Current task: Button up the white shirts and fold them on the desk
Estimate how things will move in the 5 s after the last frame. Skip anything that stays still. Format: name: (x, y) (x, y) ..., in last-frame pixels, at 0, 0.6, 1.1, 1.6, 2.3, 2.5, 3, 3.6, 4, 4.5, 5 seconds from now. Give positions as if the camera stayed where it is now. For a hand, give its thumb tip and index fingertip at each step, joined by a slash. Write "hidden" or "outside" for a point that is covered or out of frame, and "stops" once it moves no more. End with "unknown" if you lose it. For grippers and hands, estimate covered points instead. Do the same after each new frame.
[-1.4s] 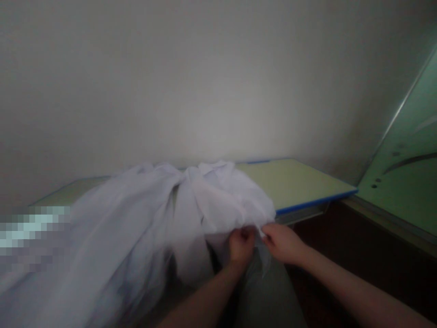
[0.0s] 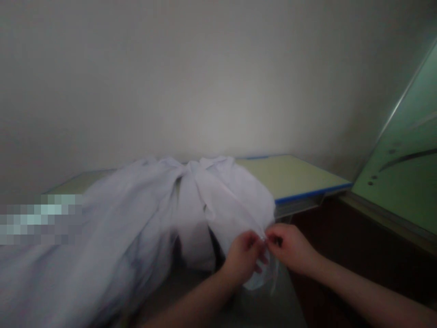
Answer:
white long-sleeved shirt: (225, 208) (227, 211) (228, 210) (228, 213) (228, 211) (229, 211) (229, 212) (229, 207) (229, 213) (227, 205) (225, 198)
left hand: (264, 242)/(263, 247) (266, 246)/(265, 250) (265, 242)/(263, 247) (266, 247)/(266, 252) (264, 243)/(265, 250) (263, 243)/(263, 251) (259, 247)/(258, 254) (246, 222)/(245, 220) (216, 174)/(212, 174) (201, 163)/(193, 161) (200, 155)/(198, 155)
right hand: (270, 243)/(272, 250) (269, 249)/(267, 258) (269, 248)/(269, 255) (272, 249)/(269, 259) (268, 247)/(267, 253) (268, 246)/(270, 251) (268, 246)/(270, 251) (254, 222)/(258, 221) (250, 177)/(253, 177) (236, 157)/(237, 159) (234, 160)/(231, 162)

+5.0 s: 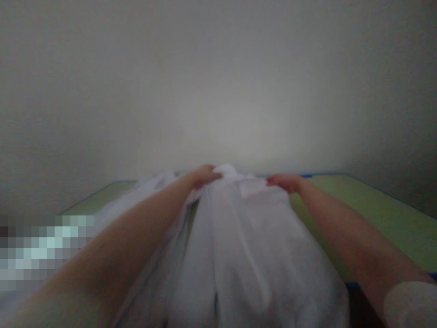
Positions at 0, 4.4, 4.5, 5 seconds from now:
white long-sleeved shirt: (253, 251) (236, 249) (235, 248) (231, 242)
right hand: (268, 188)/(263, 189) (244, 205)/(241, 210) (236, 198)/(234, 199) (228, 197)/(229, 198)

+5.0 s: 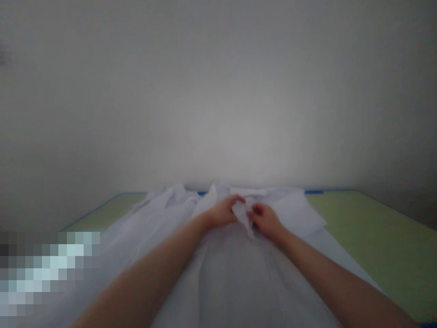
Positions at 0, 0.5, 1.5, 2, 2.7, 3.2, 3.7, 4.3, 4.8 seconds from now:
white long-sleeved shirt: (253, 264) (253, 264) (255, 271) (256, 274) (256, 277) (256, 279) stops
left hand: (241, 220)/(245, 205) (242, 207)/(239, 212) (248, 213)/(246, 218) (250, 221)/(244, 223) (249, 221)/(247, 223) (248, 219)/(244, 222) (248, 223)/(244, 223) (246, 221)/(242, 223) (246, 224)/(248, 228)
right hand: (248, 214)/(249, 215) (254, 208)/(254, 212) (252, 212)/(251, 214) (253, 219)/(251, 223) (253, 216)/(252, 218) (254, 218)/(252, 217) (253, 221)/(250, 222) (254, 220)/(250, 228) (253, 221)/(251, 222)

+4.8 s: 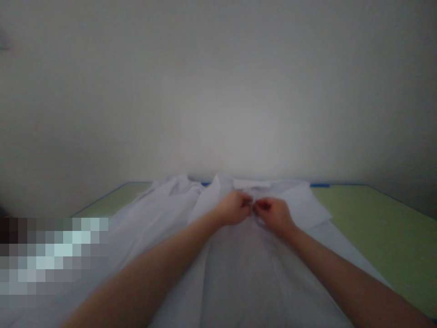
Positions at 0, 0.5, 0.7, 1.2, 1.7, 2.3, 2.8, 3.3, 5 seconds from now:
white long-sleeved shirt: (255, 261) (255, 263) (255, 262) (256, 264) (255, 264) (255, 265) (252, 266) (250, 266) (242, 264)
right hand: (256, 207)/(253, 208) (255, 207)/(253, 207) (256, 209)/(255, 209) (257, 209)/(258, 211) (254, 209)/(256, 206) (261, 224)/(256, 224) (269, 219)/(265, 220) (275, 215)/(272, 215) (190, 298)/(177, 294)

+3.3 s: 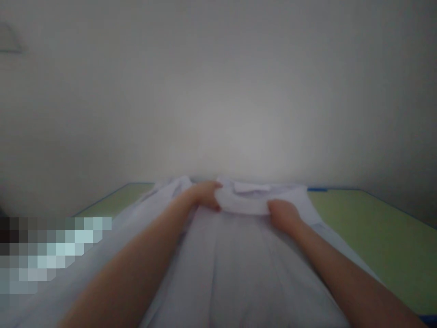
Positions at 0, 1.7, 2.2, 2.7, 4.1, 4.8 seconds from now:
white long-sleeved shirt: (251, 260) (246, 257) (242, 257) (254, 249) (262, 241) (260, 243)
left hand: (218, 208)/(222, 189) (216, 211)/(204, 213) (225, 199)/(229, 189) (233, 186)/(228, 188) (261, 189)/(254, 185) (251, 183)/(249, 186)
right hand: (275, 213)/(273, 213) (200, 285)/(188, 280) (230, 195)/(224, 189) unknown

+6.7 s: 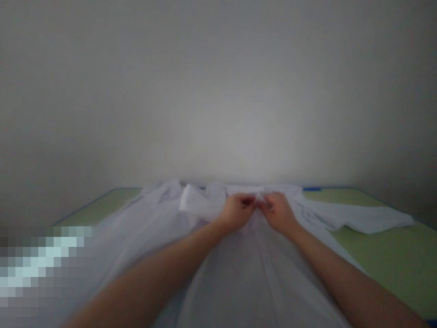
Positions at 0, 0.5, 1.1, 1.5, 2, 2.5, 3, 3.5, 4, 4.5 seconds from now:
left hand: (257, 204)/(259, 206) (253, 206)/(254, 212) (252, 212)/(251, 215) (254, 216)/(254, 217) (252, 209)/(254, 213) (252, 206)/(252, 209) (253, 207)/(252, 213) (256, 209)/(254, 203) (258, 213)/(259, 199) (254, 213)/(260, 200)

